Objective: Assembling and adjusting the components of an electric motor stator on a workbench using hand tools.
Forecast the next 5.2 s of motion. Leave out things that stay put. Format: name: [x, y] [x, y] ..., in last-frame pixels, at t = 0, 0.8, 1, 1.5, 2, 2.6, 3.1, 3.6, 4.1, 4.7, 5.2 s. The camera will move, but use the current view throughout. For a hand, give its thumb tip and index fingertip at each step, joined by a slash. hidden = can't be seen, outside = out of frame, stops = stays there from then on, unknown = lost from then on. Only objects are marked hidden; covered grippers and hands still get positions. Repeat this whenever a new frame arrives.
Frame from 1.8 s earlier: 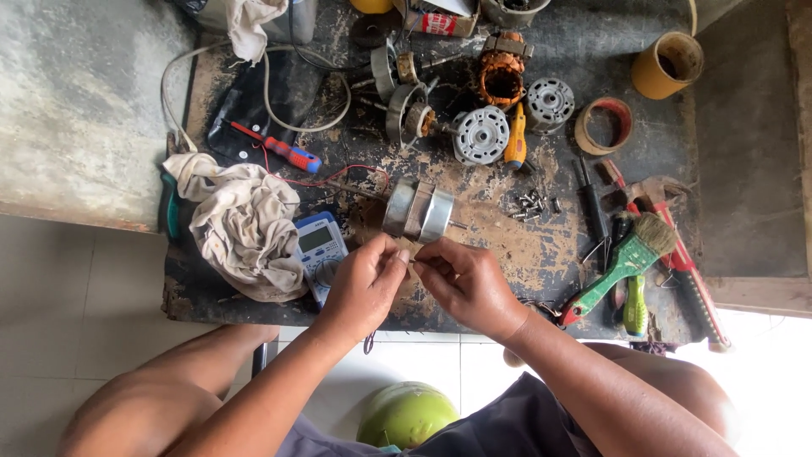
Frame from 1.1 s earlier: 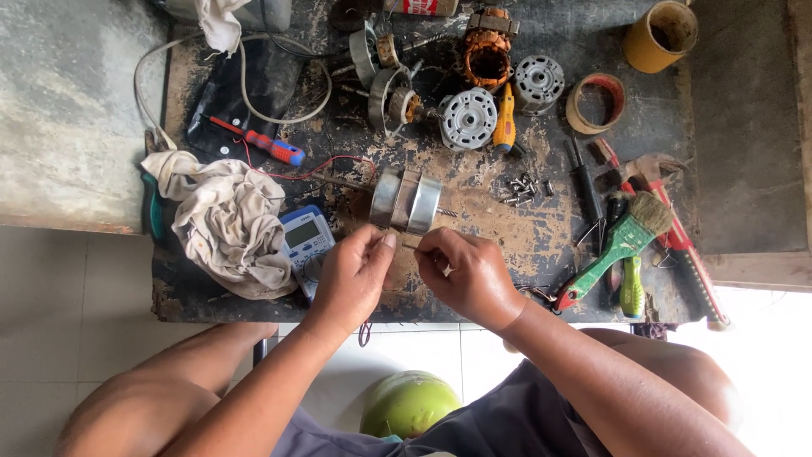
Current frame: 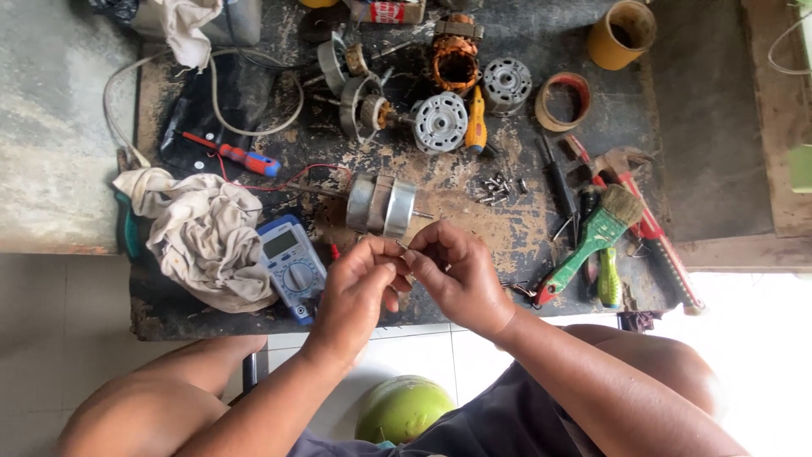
long thin bolt: [402, 255] [458, 295] [467, 301] hidden hidden hidden hidden hidden hidden hidden [424, 287]
red toothbrush: [587, 163] [587, 163] [587, 163] [587, 163] [587, 163] [587, 163] [587, 163] [594, 130] [657, 68] [488, 293] [473, 324]
red-handled claw hammer: [652, 228] [676, 256] [687, 261] [653, 231] [647, 231] hidden hidden hidden hidden [659, 252] [659, 252]
left hand: [394, 265]/[406, 257] [461, 287]/[456, 286] [453, 298]/[448, 296] [426, 318]/[426, 318] [423, 310]/[422, 309] [424, 310]/[423, 311] [426, 310]/[426, 314] [427, 308]/[427, 312] [430, 309]/[430, 311] [428, 295]/[420, 283] [415, 297]/[410, 298]
right hand: [408, 256]/[409, 256] [624, 224]/[625, 220] [626, 215]/[637, 210] [571, 151]/[581, 149] [556, 139]/[567, 161] [593, 127]/[607, 144] [642, 86]/[643, 98] [597, 136]/[609, 146] [666, 58]/[672, 61] [506, 315]/[494, 284] [483, 353]/[471, 326]

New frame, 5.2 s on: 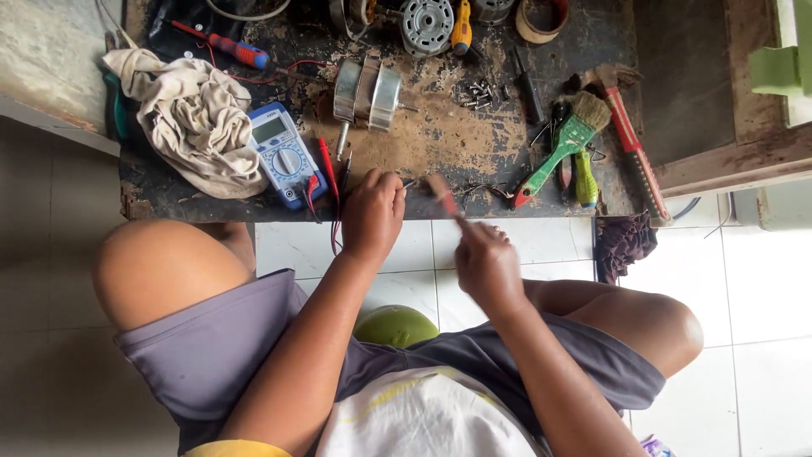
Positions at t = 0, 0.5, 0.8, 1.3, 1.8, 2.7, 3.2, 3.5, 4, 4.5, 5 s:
long thin bolt: [410, 183] [396, 179] hidden hidden hidden [377, 160] [389, 170] [403, 169] [413, 179] stops
red toothbrush: [455, 212] [467, 203] [445, 202] [404, 197] [446, 164] [459, 183] [429, 227] [487, 190] [440, 208] [439, 192] [447, 198]
left hand: [401, 193]/[397, 193] [395, 191]/[387, 197] [393, 190]/[385, 202] [394, 196]/[387, 205] [392, 198]/[389, 201] [369, 170]/[367, 174] [387, 174]/[383, 176] [396, 175]/[392, 178] [409, 183]/[405, 183] stops
right hand: [464, 245]/[454, 219] [472, 224]/[465, 209] [455, 225]/[443, 209] [421, 218]/[410, 209] [453, 190]/[448, 173] [469, 212]/[464, 199] [450, 250]/[435, 233] [497, 220]/[490, 201] [455, 233]/[446, 205] [449, 223]/[439, 200] [458, 231]/[449, 207]

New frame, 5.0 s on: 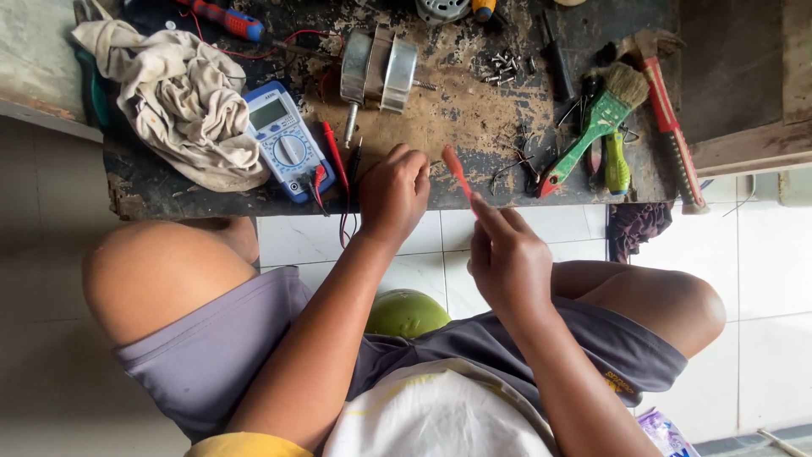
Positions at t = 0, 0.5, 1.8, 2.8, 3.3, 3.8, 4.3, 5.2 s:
red toothbrush: [467, 189] [463, 195] [464, 196] [465, 208] [454, 182] [451, 175] [459, 178] [476, 216]
right hand: [480, 226]/[470, 200] [475, 233]/[466, 207] [479, 229]/[469, 205] [483, 242]/[471, 216] [463, 212]/[452, 190] [462, 210]/[452, 184] [469, 211]/[459, 184] [488, 248]/[480, 221]

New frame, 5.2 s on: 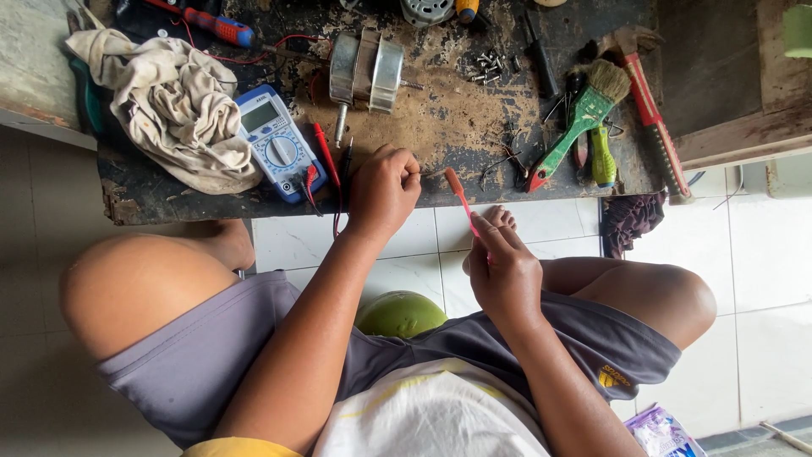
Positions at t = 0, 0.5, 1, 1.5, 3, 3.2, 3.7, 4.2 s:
long thin bolt: [430, 174] [424, 168] [427, 172] hidden [384, 144] [385, 136] [363, 101] [365, 93]
red toothbrush: [467, 209] [436, 177] [443, 170] [498, 140] [532, 85] stops
left hand: [413, 176]/[411, 179] [413, 177]/[411, 183] [415, 180]/[413, 181] [415, 186]/[413, 183] [380, 144]/[380, 146] [385, 141]/[383, 144] [337, 105]/[326, 98] [334, 96]/[327, 78]
right hand: [480, 241]/[471, 214] [449, 208]/[439, 186] [456, 204]/[445, 179] [497, 176]/[493, 145] [385, 146]/[379, 131] [390, 135]/[385, 127] [388, 112]/[385, 102] [384, 95]/[379, 95]

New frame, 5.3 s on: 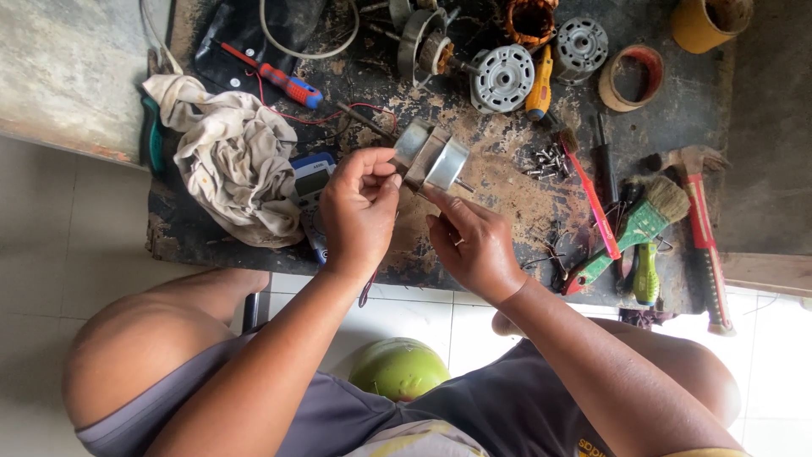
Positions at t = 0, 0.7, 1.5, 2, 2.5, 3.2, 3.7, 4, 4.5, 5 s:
black-handled screwdriver: [606, 166] [602, 157] [475, 212] [474, 213] [476, 213] [474, 212] [470, 217] stops
left hand: [393, 179]/[391, 155] [390, 177]/[387, 152] [394, 174]/[388, 153] [392, 177]/[389, 155] [394, 176]/[390, 156] [394, 177]/[390, 158] [397, 172]/[392, 158] [398, 168]/[394, 160] [396, 177]/[401, 168] [395, 179]/[400, 170]
right hand: [434, 216]/[424, 194] [603, 176]/[619, 170] [486, 225]/[488, 215] [488, 227]/[490, 213] [491, 227]/[491, 214] [487, 226]/[488, 213] [481, 233]/[484, 219] [475, 233]/[480, 219] [479, 232]/[482, 221] [483, 228]/[478, 220]

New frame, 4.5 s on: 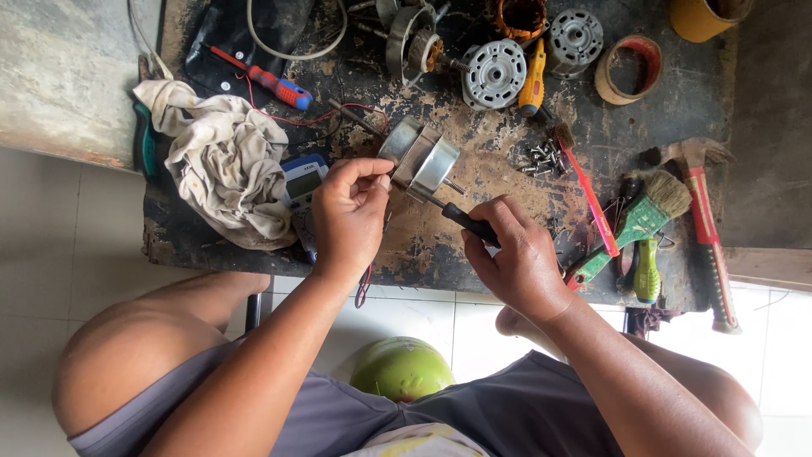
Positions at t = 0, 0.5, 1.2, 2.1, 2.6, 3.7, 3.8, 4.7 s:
right hand: [470, 231]/[472, 220] [473, 227]/[468, 219] [449, 233]/[459, 223] [444, 226]/[459, 212] [457, 211]/[449, 225] [458, 208]/[454, 226] [445, 222]/[452, 215] [448, 227]/[457, 212]

